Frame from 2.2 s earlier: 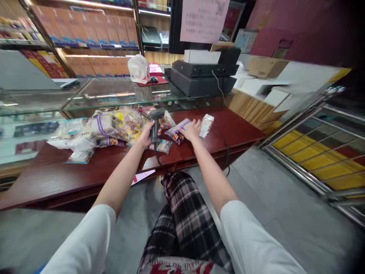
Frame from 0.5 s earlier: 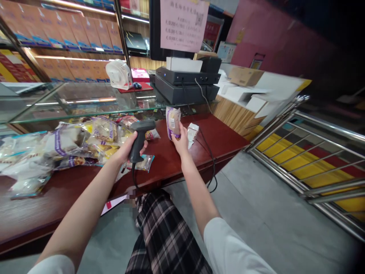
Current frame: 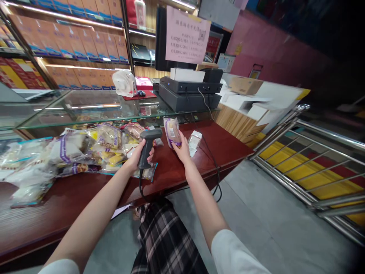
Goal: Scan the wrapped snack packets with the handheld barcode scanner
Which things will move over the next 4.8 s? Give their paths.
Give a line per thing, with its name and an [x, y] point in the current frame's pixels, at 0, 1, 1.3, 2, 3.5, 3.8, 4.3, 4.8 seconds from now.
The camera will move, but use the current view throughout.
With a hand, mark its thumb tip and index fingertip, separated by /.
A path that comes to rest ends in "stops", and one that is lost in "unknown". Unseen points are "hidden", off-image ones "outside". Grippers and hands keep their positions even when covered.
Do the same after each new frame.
black handheld barcode scanner: [148, 142] [137, 141] [133, 153] [137, 140] [146, 147] [144, 145] [129, 140] [128, 139]
purple-striped snack packet: [172, 131] [187, 137] [182, 138] [178, 136] stops
small teal-edged snack packet: [148, 172] [148, 172] [148, 172] [153, 154] [169, 140] [169, 140] [187, 137] [188, 133]
left hand: [146, 138]/[153, 146] [134, 133]/[141, 144] [133, 146]/[137, 155] [132, 135]/[142, 145] [144, 142]/[153, 151] [141, 139]/[150, 148] [122, 134]/[134, 144] [121, 133]/[132, 140]
right hand: [173, 143]/[178, 130] [185, 140]/[197, 134] [176, 145]/[177, 141] [161, 158]/[158, 146] [173, 142]/[171, 145] [173, 141]/[173, 142] [182, 143]/[185, 135] [178, 141]/[185, 130]

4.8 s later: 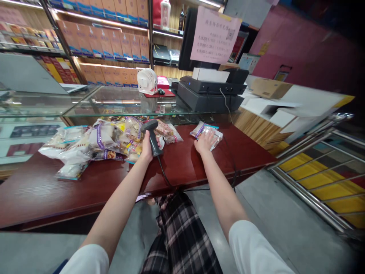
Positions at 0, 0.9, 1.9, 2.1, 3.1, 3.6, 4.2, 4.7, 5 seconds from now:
black handheld barcode scanner: [152, 134] [151, 133] [165, 141] [167, 144] [161, 137] [155, 135] [153, 134] [154, 135] [156, 136]
small teal-edged snack packet: [210, 133] [217, 149] stops
red-trimmed snack packet: [163, 129] [174, 130] [193, 136] [193, 136] [202, 130] [204, 134] [211, 133] stops
left hand: [148, 127]/[156, 135] [145, 128]/[154, 136] [164, 136]/[170, 144] [167, 139]/[173, 147] [159, 131]/[166, 141] [152, 129]/[159, 137] [148, 127]/[155, 139] [152, 129]/[157, 139] [155, 129]/[159, 138]
right hand: [196, 141]/[204, 130] [186, 130]/[183, 132] [206, 137]/[198, 142] [207, 137]/[199, 140] [205, 140]/[207, 134] [191, 146]/[193, 138] [173, 143]/[174, 135] [175, 142]/[183, 138] [177, 142]/[182, 138]

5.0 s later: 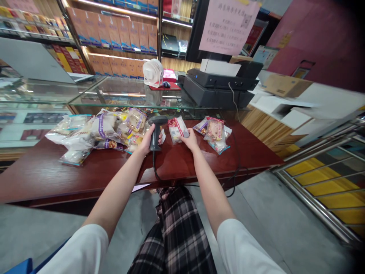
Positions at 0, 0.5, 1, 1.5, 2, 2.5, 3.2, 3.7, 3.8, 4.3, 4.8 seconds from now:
black handheld barcode scanner: [156, 129] [156, 128] [162, 132] [162, 132] [149, 122] [144, 120] [143, 125] [148, 130] [150, 132] stops
red-trimmed snack packet: [178, 129] [183, 125] [187, 122] [186, 123] [187, 127] stops
white snack packet: hidden hidden hidden hidden [159, 134] [159, 134] [168, 134] [176, 124] [175, 123] [173, 127] [175, 130]
left hand: [155, 121]/[160, 130] [155, 121]/[159, 132] [160, 125]/[168, 135] [160, 125]/[168, 135] [143, 117]/[156, 124] [140, 114]/[148, 122] [143, 119]/[149, 127] [145, 126]/[155, 133] [148, 127]/[157, 135] [150, 128]/[158, 138] [151, 130]/[158, 140]
right hand: [178, 137]/[184, 132] [188, 133]/[190, 128] [190, 131]/[196, 126] [190, 131]/[195, 125] [178, 137]/[178, 128] [175, 135]/[174, 127] [174, 139]/[175, 131] [182, 129]/[187, 126] [182, 129]/[187, 126] [180, 130]/[184, 127] [180, 130]/[183, 127]

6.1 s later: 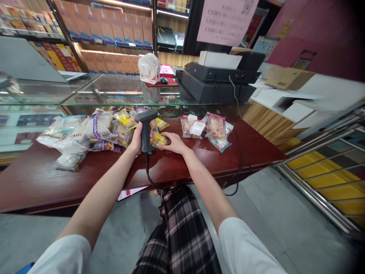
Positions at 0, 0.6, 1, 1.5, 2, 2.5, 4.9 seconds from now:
black handheld barcode scanner: [146, 124] [143, 124] [154, 134] [155, 134] [145, 127] [145, 126] [150, 131]
small yellow snack packet: [159, 141] [174, 131] [177, 127] [175, 130] [180, 123] [176, 130] hidden
left hand: [139, 119]/[153, 130] [137, 119]/[150, 128] [152, 129]/[159, 138] [154, 129]/[160, 139] [142, 123]/[150, 133] [142, 121]/[150, 130] [146, 126]/[155, 136]
right hand: [162, 145]/[161, 135] [174, 130]/[173, 130] [180, 124]/[178, 129] [177, 127]/[176, 129] [182, 125]/[181, 120] [175, 134]/[175, 123] unknown

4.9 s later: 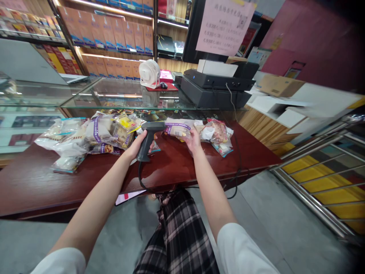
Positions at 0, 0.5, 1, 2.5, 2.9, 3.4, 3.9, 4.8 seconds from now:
black handheld barcode scanner: [150, 134] [154, 139] [141, 129] [141, 131] [147, 134] [147, 136] [144, 132] [138, 128]
purple-striped snack packet: hidden [179, 129] [196, 123] [191, 121] stops
small yellow snack packet: [166, 128] [166, 128] [166, 128] [167, 129] [166, 135] [166, 135] [169, 119] [194, 143]
left hand: [147, 130]/[155, 139] [152, 133]/[160, 144] [136, 123]/[148, 131] [138, 125]/[149, 132] [145, 128]/[152, 137] [148, 128]/[153, 139] [142, 124]/[150, 135] [134, 121]/[145, 131]

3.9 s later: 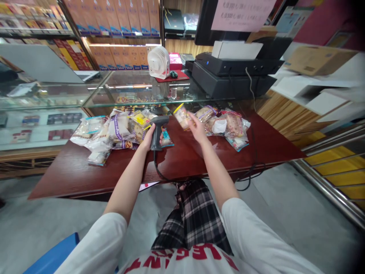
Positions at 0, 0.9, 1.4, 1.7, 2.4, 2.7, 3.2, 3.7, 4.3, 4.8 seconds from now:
black handheld barcode scanner: [157, 128] [151, 125] [160, 131] [163, 134] [160, 131] [149, 124] [142, 123] [142, 122] [140, 122] [149, 125]
small yellow snack packet: [182, 117] [209, 142] stops
small teal-edged snack packet: [165, 139] [169, 136] [181, 133] [183, 134] [194, 123] [187, 129] [190, 128] stops
white snack packet: hidden hidden [155, 122] [155, 122] [155, 122] [155, 122] [155, 122] [155, 120] [165, 127] [184, 126]
left hand: [155, 121]/[163, 131] [147, 118]/[158, 127] [158, 127]/[166, 134] [163, 129]/[169, 137] [159, 124]/[165, 133] [145, 118]/[155, 127] [135, 116]/[147, 124] [134, 116]/[146, 124] [132, 115]/[146, 123] [145, 118]/[156, 127]
right hand: [186, 121]/[183, 116] [174, 142]/[171, 137] [190, 129]/[188, 133] [191, 130]/[189, 132] [191, 133]/[188, 127] [187, 136]/[186, 130] [173, 132]/[170, 123] [157, 130]/[161, 124] [170, 132]/[174, 129] [183, 132]/[190, 124]

